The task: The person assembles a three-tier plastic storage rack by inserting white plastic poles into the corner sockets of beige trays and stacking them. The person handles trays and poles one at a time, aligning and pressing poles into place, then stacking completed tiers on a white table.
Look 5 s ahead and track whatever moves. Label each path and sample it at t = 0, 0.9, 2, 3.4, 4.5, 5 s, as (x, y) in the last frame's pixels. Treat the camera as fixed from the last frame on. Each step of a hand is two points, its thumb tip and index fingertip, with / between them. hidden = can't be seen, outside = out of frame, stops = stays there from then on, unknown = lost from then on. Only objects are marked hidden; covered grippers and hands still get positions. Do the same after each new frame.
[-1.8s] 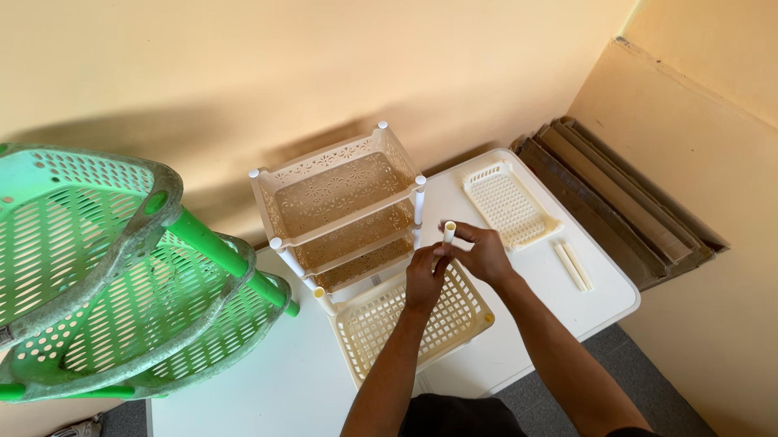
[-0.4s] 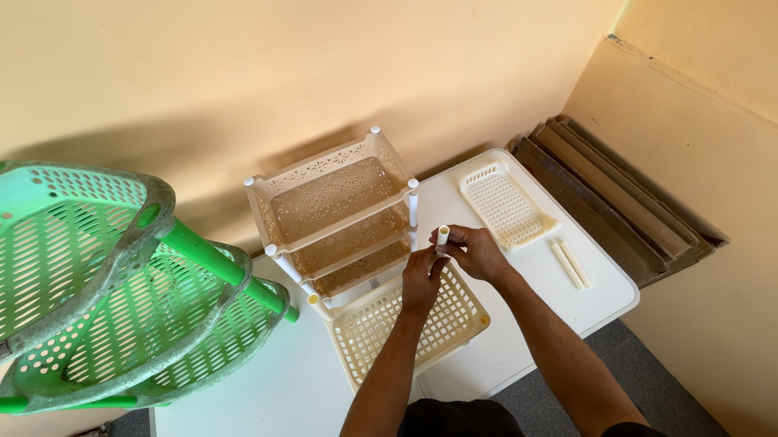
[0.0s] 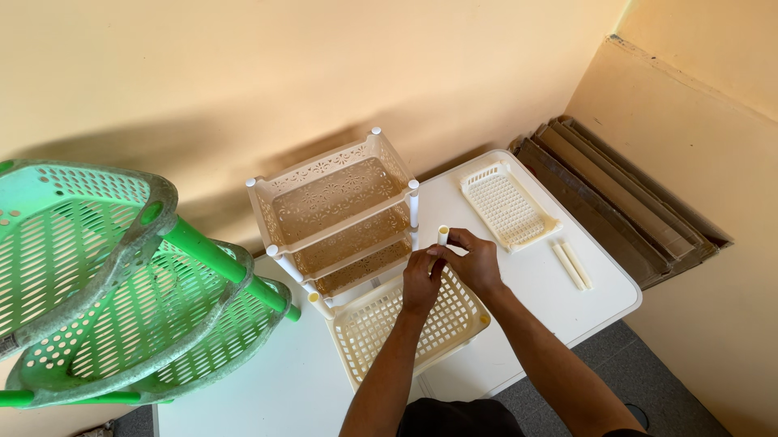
cream plastic pole: (568, 267) (580, 251) (588, 201) (349, 380) (359, 388) (359, 392)
left hand: (444, 260)/(439, 247) (582, 248)/(578, 246) (588, 214)/(578, 215) (355, 389)/(350, 380) (372, 386)/(358, 378) (379, 388)/(360, 377)
right hand: (433, 252)/(442, 233) (583, 271)/(586, 269) (583, 224)/(587, 211) (355, 396)/(348, 384) (360, 398)/(342, 388) (361, 401)/(353, 387)

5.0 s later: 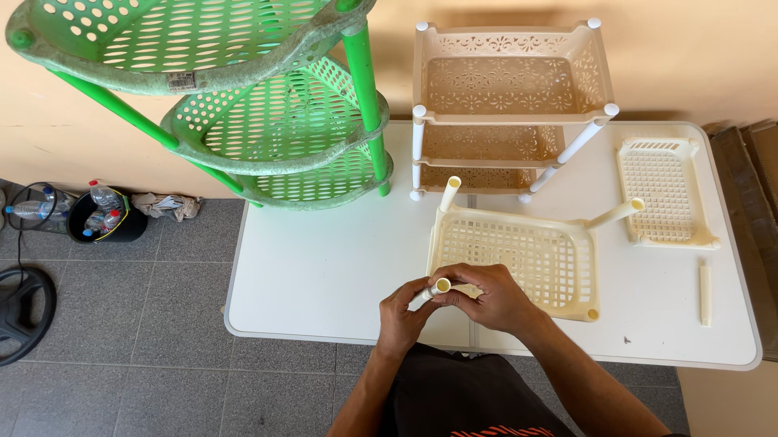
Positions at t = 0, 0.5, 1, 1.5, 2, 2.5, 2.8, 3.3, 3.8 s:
cream lattice rack base: (514, 261) (504, 248) stops
left hand: (443, 297)/(432, 279) (447, 298)/(432, 278) (463, 297)/(454, 278) (467, 301)/(455, 279) (463, 294)/(447, 279) stops

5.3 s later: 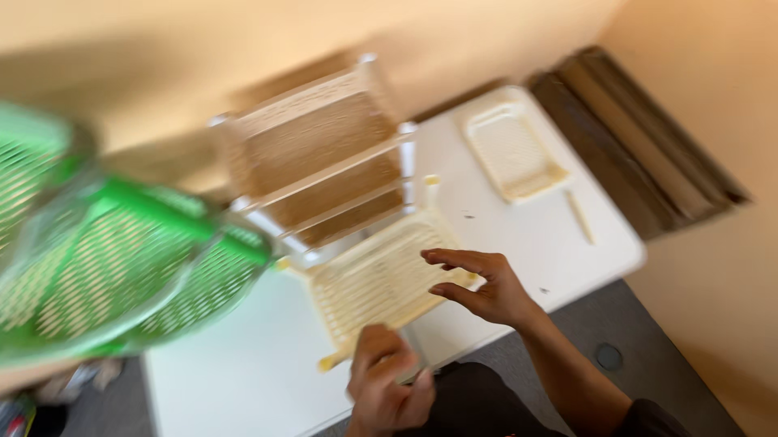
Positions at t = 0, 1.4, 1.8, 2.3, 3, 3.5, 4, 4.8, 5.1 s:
cream plastic pole: (581, 217) (606, 167) (557, 183) (492, 231) (490, 261) (489, 263) stops
left hand: (428, 363)/(409, 352) (611, 177)/(604, 172) (560, 201)/(554, 182) (490, 251)/(485, 231) (486, 277)/(483, 260) (477, 279)/(480, 264) (492, 280)/(481, 267) stops
right hand: (436, 291)/(429, 255) (602, 191)/(606, 175) (551, 212)/(551, 187) (492, 257)/(487, 235) (489, 278)/(485, 263) (489, 277)/(489, 262) (491, 279)/(481, 259) (485, 274)/(491, 250) (483, 282)/(476, 262)

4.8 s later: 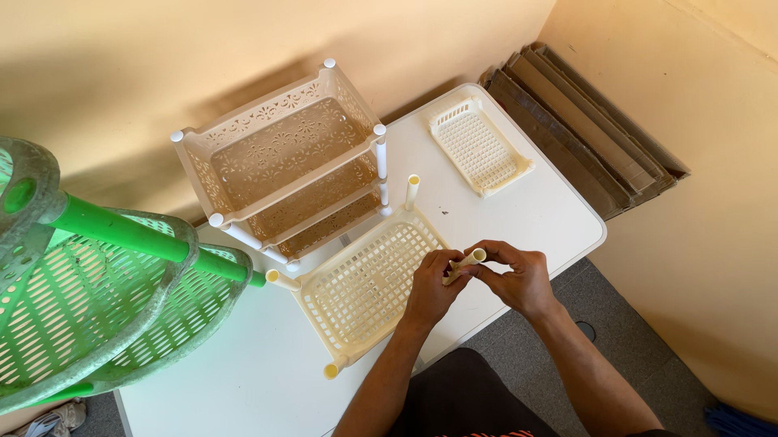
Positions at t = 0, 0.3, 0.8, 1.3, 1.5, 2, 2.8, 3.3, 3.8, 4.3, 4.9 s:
left hand: (474, 272)/(462, 258) (472, 272)/(459, 257) (470, 274)/(458, 257) (468, 274)/(458, 254) (472, 275)/(457, 255) (472, 273)/(459, 255) (470, 273)/(459, 253) (470, 277)/(458, 257) (457, 229)/(456, 207) (486, 99)/(489, 93) (440, 120)/(436, 116)
right hand: (467, 268)/(471, 244) (466, 276)/(458, 258) (461, 273)/(459, 255) (460, 270)/(460, 251) (463, 276)/(456, 245) (467, 275)/(455, 250) (461, 269)/(462, 248) (463, 274)/(464, 253) (511, 249)/(511, 229) (515, 194)/(511, 191) (507, 182)/(504, 186)

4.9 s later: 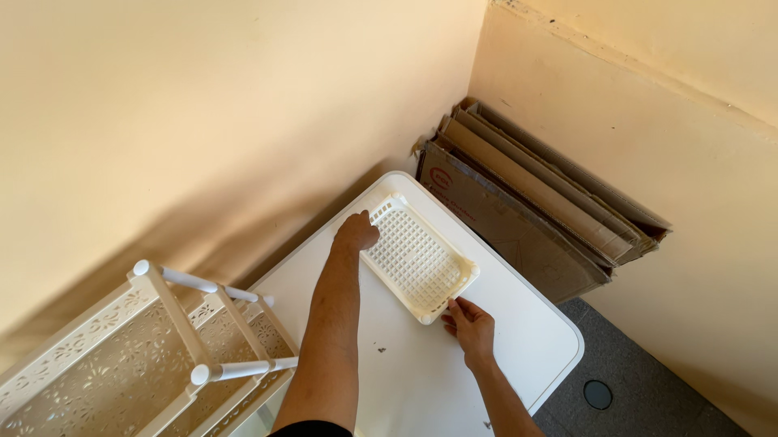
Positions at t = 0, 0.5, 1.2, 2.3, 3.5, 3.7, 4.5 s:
cream lattice tray: (416, 257) (413, 223) outside outside outside outside outside
left hand: (368, 231)/(365, 222) (323, 187)/(320, 191) unknown
right hand: (452, 303)/(452, 302) (484, 292)/(481, 282) outside unknown

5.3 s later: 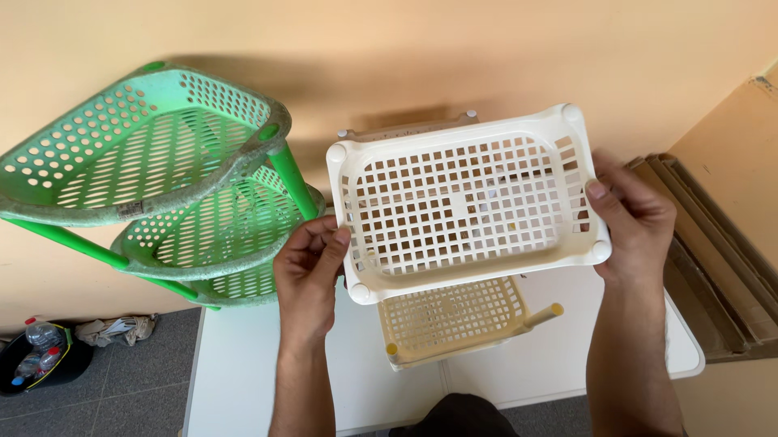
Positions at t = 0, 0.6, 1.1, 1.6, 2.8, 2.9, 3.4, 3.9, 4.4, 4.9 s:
cream lattice tray: (464, 204) (464, 231) (471, 276) (463, 287) (465, 290) (466, 290) (468, 292) (468, 294) (468, 297) (461, 287)
left hand: (342, 233)/(343, 220) (333, 230)/(347, 227) (369, 285)/(373, 284) (371, 300)/(376, 297) (401, 363)/(386, 352) (402, 362)/(387, 353) (401, 367)/(390, 352) (385, 356)/(395, 355) (388, 356)/(392, 370) (360, 324)/(371, 319)
right hand: (593, 186)/(596, 167) (582, 189)/(569, 176) (564, 247)/(559, 229) (550, 261)/(545, 244) (565, 326)/(569, 304) (567, 326)/(571, 306) (573, 330)/(572, 309) (584, 315)/(570, 312) (570, 313)/(568, 317) (578, 262)/(575, 246)

